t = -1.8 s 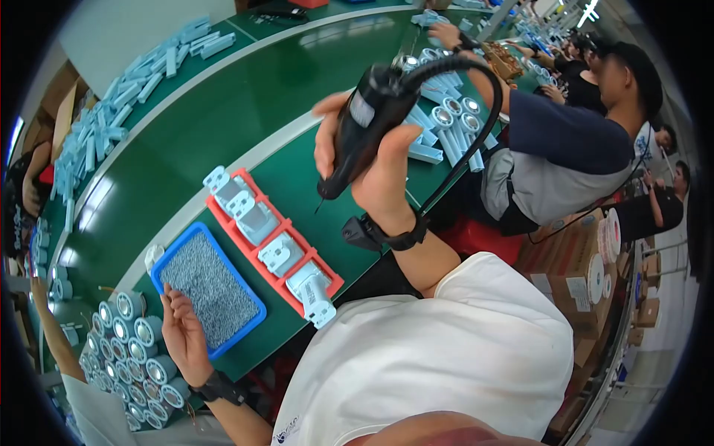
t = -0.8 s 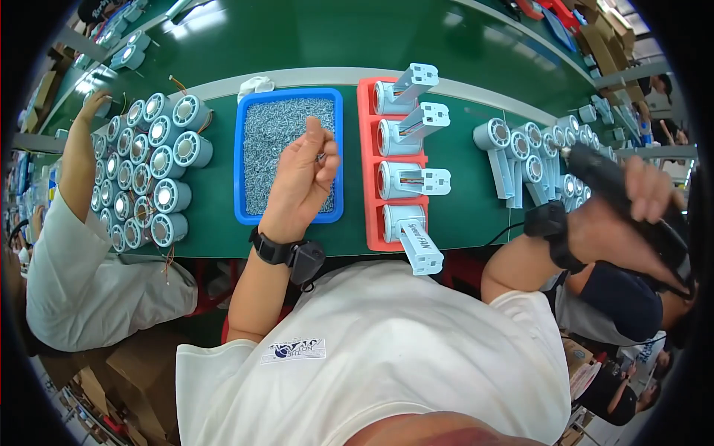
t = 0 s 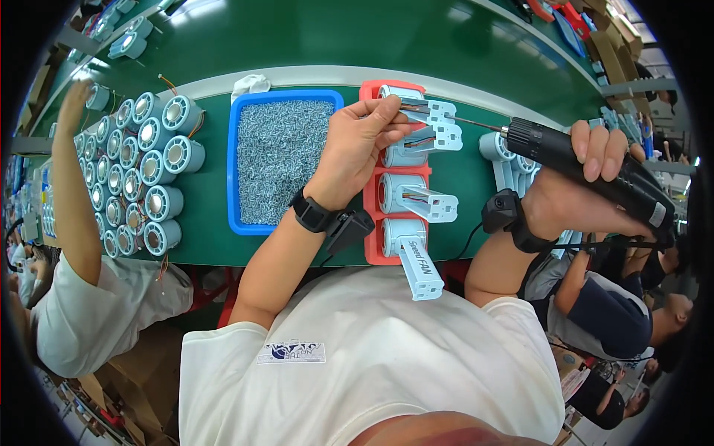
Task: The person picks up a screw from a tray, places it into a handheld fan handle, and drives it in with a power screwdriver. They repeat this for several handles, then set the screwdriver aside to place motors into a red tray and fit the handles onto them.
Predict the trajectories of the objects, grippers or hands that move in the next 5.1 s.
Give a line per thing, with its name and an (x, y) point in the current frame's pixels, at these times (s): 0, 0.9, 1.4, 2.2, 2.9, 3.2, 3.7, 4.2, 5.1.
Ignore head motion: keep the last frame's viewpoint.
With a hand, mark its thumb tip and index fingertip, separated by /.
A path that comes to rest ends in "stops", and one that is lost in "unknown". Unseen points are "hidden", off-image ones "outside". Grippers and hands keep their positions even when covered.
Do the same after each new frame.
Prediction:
black power screwdriver: (589, 167) (592, 166) (586, 161) (595, 167) (630, 163) (590, 151) (574, 143) (618, 174) (602, 159)
light blue handheld fan: (416, 107) (421, 108) (431, 110) (401, 120) (440, 81) (415, 99) (407, 103) (430, 106) (408, 112)
left hand: (389, 98)/(399, 106) (379, 97)/(394, 117) (394, 90)/(400, 95) (390, 103)/(398, 109) (339, 109)/(368, 114) (339, 115)/(365, 124) (337, 107)/(358, 108) (333, 120)/(347, 132) (359, 120)/(376, 122)
right hand: (651, 248)/(642, 158) (659, 264)/(651, 146) (652, 266)/(641, 136) (643, 223)/(631, 152) (674, 247)/(671, 151) (654, 266)/(642, 140) (660, 221)/(615, 124) (648, 239)/(624, 145) (641, 202)/(628, 143)

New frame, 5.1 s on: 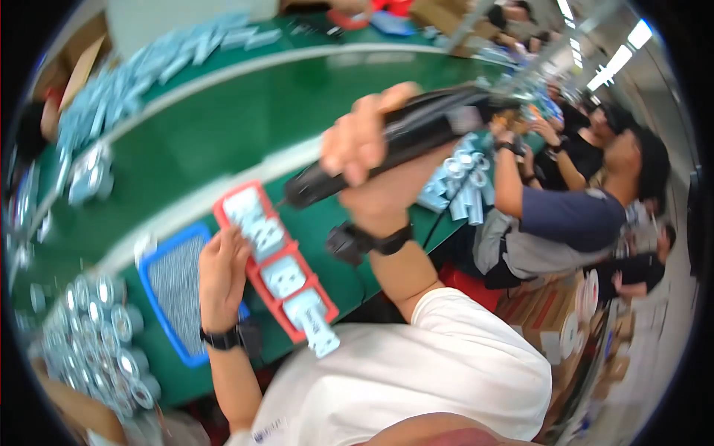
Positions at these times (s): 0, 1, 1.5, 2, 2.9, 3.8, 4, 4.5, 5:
black power screwdriver: (390, 142) (323, 212) (513, 211) (422, 194) (432, 190) (398, 216) (386, 219) (432, 219) (438, 181)
light blue handheld fan: (264, 237) (264, 237) (264, 237) (271, 238) (261, 242) (266, 242) (261, 244) (279, 235) (270, 231)
left hand: (222, 231)/(239, 224) (219, 241)/(235, 238) (235, 244)/(248, 244) (251, 234)/(260, 232) (246, 243)/(257, 240) (213, 264)/(232, 254) (194, 265)/(212, 256) (246, 236)/(256, 236) (235, 242)/(243, 239)
right hand: (479, 136)/(397, 106) (434, 220)/(310, 199) (610, 218)/(590, 219) (526, 169)/(461, 154) (528, 166)/(467, 152) (537, 223)/(414, 184) (518, 220)/(393, 209) (537, 217)/(474, 181) (519, 184)/(445, 138)

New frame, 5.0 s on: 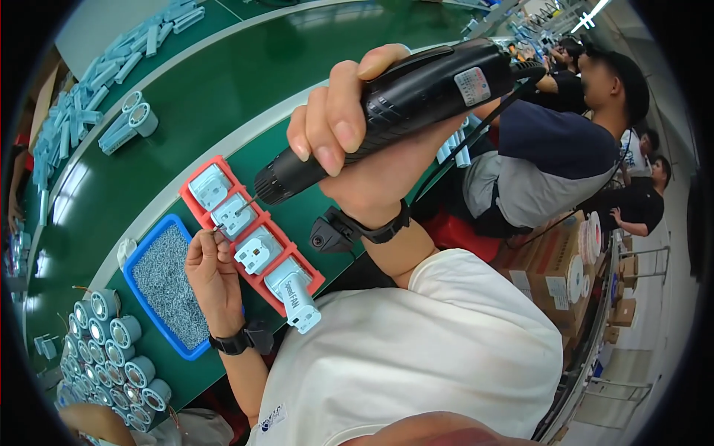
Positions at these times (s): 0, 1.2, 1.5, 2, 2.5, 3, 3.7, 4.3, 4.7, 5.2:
black power screwdriver: (385, 115) (293, 176) (283, 181) (385, 127) (384, 119) (333, 193) (290, 232) (518, 183) (511, 193) (396, 192)
light blue handheld fan: (233, 215) (215, 233) (266, 188) (238, 216) (229, 223) (228, 230) (228, 231) (233, 224) stops
left hand: (203, 235)/(212, 230) (199, 255)/(219, 247) (211, 224)/(226, 219) (202, 237)/(212, 239) (196, 244)/(207, 248) (204, 252)/(217, 248) (216, 253)/(227, 248) (233, 256)/(243, 250) (236, 257)/(243, 252) (236, 264)/(246, 259)
right hand: (495, 106)/(376, 57) (455, 124)/(269, 135) (454, 131)/(256, 154) (487, 112)/(374, 85) (462, 109)/(349, 86) (509, 178)/(334, 155) (400, 231)/(281, 235) (606, 222)/(594, 221) (616, 205)/(595, 202) (505, 147)/(432, 143)

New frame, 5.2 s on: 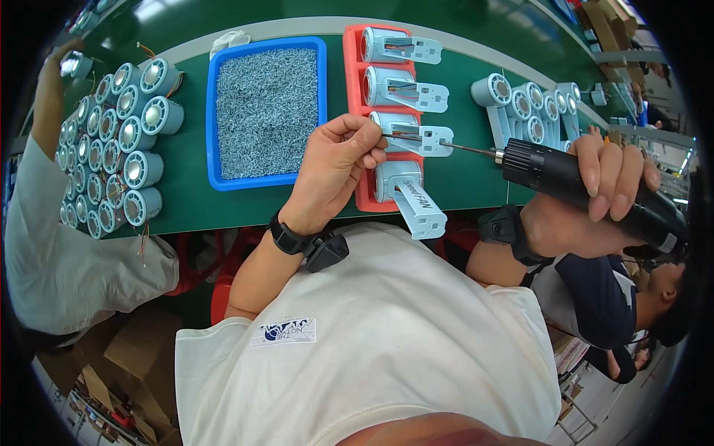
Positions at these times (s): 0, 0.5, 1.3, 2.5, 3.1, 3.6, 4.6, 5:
black power screwdriver: (597, 190) (602, 215) (592, 202) (587, 193) (580, 187) (592, 198) (569, 212) (612, 222)
light blue handheld fan: (409, 135) (417, 137) (424, 138) (413, 135) (415, 133) (407, 136) (410, 141) (414, 102)
red four-slot tray: (382, 113) (382, 113) (382, 113) (382, 113) (382, 113) (382, 113) (382, 113) (386, 81)
left hand: (368, 125)/(377, 129) (314, 131)/(339, 133) (379, 118)/(387, 122) (322, 139)/(349, 145) (360, 118)/(372, 124) (372, 129)/(386, 134) (377, 219)/(392, 225) (393, 179)/(405, 179)
right hand: (661, 223)/(654, 187) (678, 287)/(660, 225) (671, 269)/(639, 204) (676, 267)/(653, 202) (675, 250)/(640, 197) (665, 226)/(657, 205) (650, 275)/(618, 244) unknown

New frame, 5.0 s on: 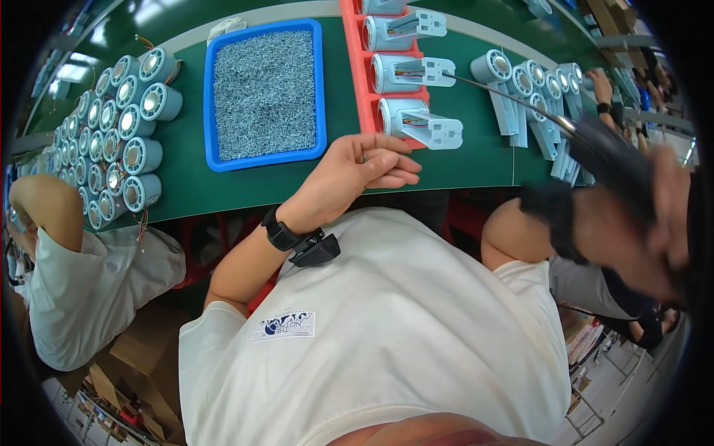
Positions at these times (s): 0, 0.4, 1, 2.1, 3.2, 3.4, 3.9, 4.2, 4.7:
black power screwdriver: (625, 184) (629, 267) (599, 163) (605, 219) (607, 227) (603, 207) (601, 195) (604, 201) (584, 173)
light blue handheld fan: (418, 123) (419, 126) (368, 113) (442, 130) (418, 131) (419, 128) (412, 126) (425, 124) (419, 122)
left hand: (393, 155)/(406, 156) (385, 140)/(397, 136) (355, 126)/(361, 106) (322, 138)/(346, 136) (386, 114)/(396, 117) (391, 122)/(403, 125) (378, 123)/(396, 130) (347, 137)/(369, 141) (355, 136)/(373, 154)

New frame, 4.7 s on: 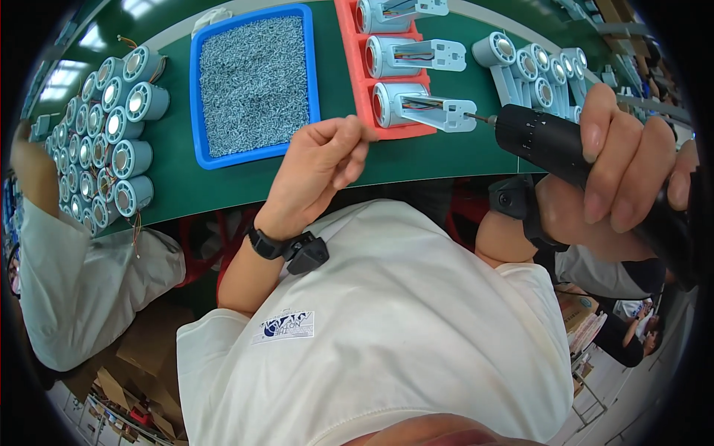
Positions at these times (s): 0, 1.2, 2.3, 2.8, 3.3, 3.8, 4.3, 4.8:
black power screwdriver: (605, 169) (617, 195) (654, 221) (587, 72) (610, 59) stops
light blue handheld fan: outside outside outside outside outside outside outside (534, 191)
light blue handheld fan: (398, 11) (398, 11) (398, 11) (398, 11) (398, 11) (399, 11) (400, 12) (551, 241)
light blue handheld fan: (412, 56) (412, 56) (412, 56) (412, 56) (408, 56) (405, 57) (402, 57) (539, 261)
light blue handheld fan: (421, 108) (419, 111) (417, 103) (417, 103) (411, 102) (406, 101) (402, 100) (539, 282)
left hand: (351, 125)/(371, 143) (378, 148)/(394, 148) (343, 110)/(375, 107) (246, 75)/(230, 43) (348, 117)/(356, 70) (392, 128)/(378, 82) (388, 137)/(376, 124) (386, 145)/(386, 124)

